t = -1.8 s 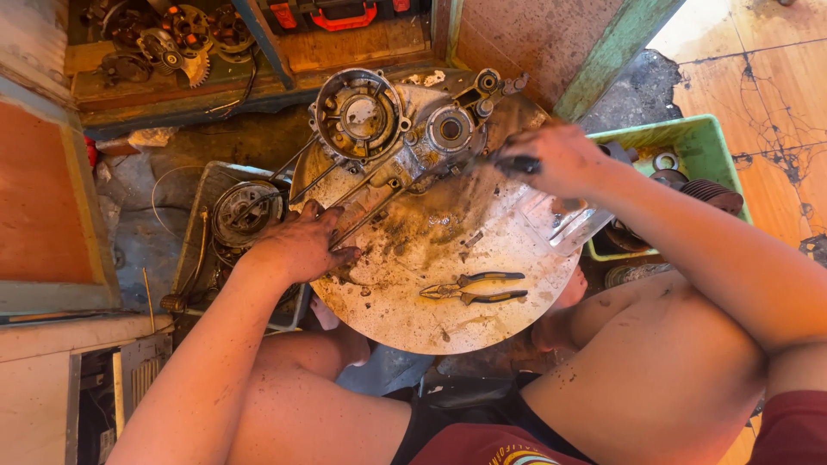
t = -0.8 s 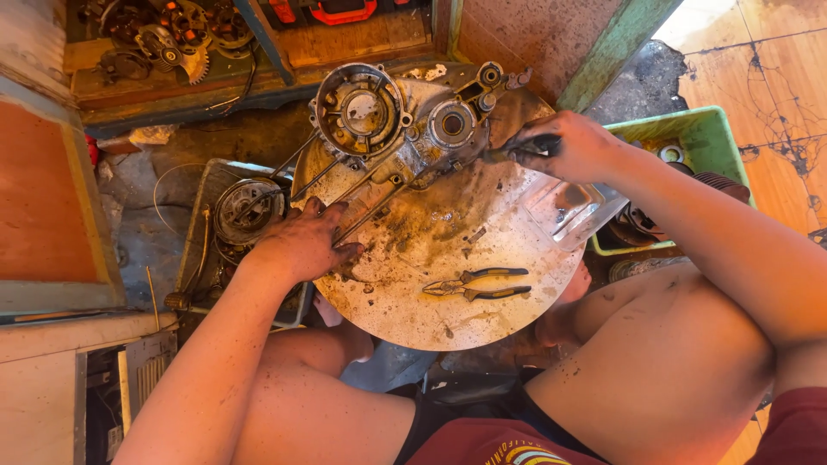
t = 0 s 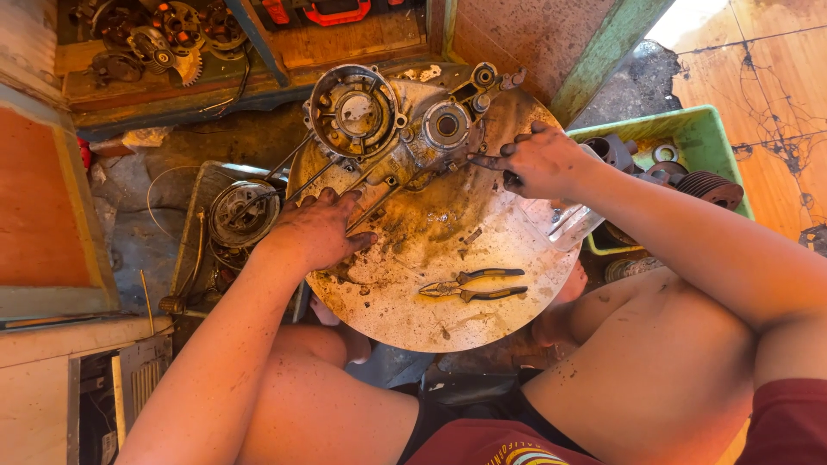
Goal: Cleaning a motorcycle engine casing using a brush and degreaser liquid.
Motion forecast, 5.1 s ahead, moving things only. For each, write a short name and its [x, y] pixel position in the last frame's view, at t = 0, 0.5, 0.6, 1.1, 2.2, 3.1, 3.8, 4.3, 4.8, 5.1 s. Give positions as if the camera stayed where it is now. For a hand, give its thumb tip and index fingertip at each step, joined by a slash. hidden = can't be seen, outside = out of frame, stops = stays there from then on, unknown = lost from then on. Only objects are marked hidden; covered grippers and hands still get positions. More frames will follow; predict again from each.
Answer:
black-handled paintbrush: [494, 164] [495, 161] [511, 147] [510, 115] [545, 96] [555, 104] [550, 103] [544, 105] [550, 103] [552, 97]
left hand: [373, 234]/[356, 196] [372, 233]/[353, 198] [372, 232]/[353, 198] [369, 235]/[343, 200] [451, 167]/[445, 131] [455, 158]/[445, 134] [456, 160]/[450, 135] [455, 173]/[449, 139] [456, 164]/[447, 133] [478, 158]/[459, 95]
right hand: [504, 185]/[519, 174] [505, 182]/[517, 171] [512, 172]/[521, 159] [505, 131]/[497, 119] [528, 105]/[525, 82] [537, 118]/[535, 97] [537, 116]/[533, 94] [532, 117]/[526, 96] [534, 112]/[533, 92] [538, 108]/[534, 99]

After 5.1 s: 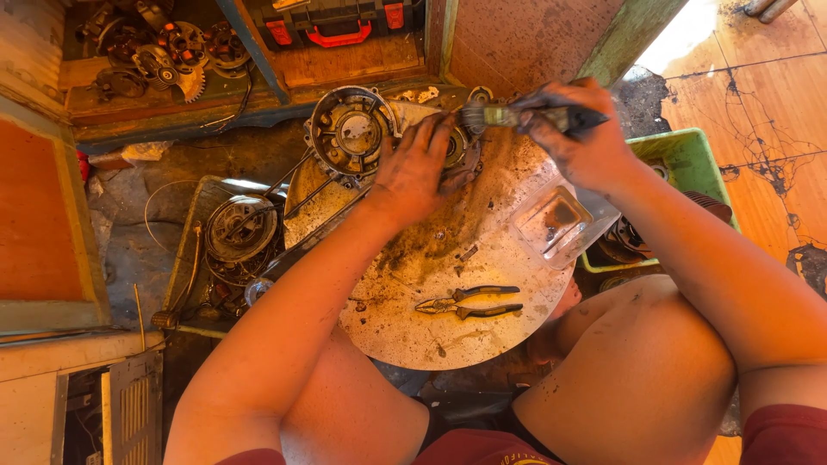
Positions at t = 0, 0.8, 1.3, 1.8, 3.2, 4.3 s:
black-handled paintbrush: [532, 118] [542, 107] [571, 128] [556, 204] [544, 187] [332, 164]
metal motorcycle engine casing: [377, 165] [377, 167] [378, 170] [377, 177] [356, 195] [374, 193]
left hand: [465, 174]/[447, 115] [453, 168]/[446, 118] [375, 148]/[364, 99] [309, 236]/[277, 219] [370, 372]/[351, 297] [326, 216]/[275, 163]
right hand: [520, 127]/[516, 119] [534, 102]/[528, 97] [552, 131]/[554, 138] [564, 209]/[550, 207] [545, 191]/[544, 191] [326, 173]/[314, 163]

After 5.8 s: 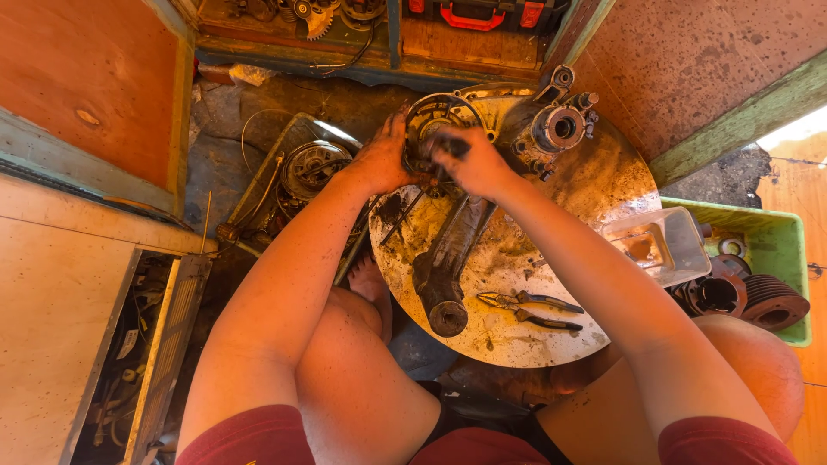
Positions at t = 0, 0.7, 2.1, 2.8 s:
black-handled paintbrush: [447, 143] [448, 137] [666, 209] [736, 229]
metal motorcycle engine casing: [483, 168] [482, 173] [493, 177] [596, 191]
left hand: [430, 180]/[407, 107] [432, 186]/[406, 109] [449, 171]/[421, 96] [670, 259]/[746, 186]
right hand: [440, 150]/[440, 139] [437, 162]/[452, 151] [654, 205]/[660, 217] [702, 241]/[714, 224]

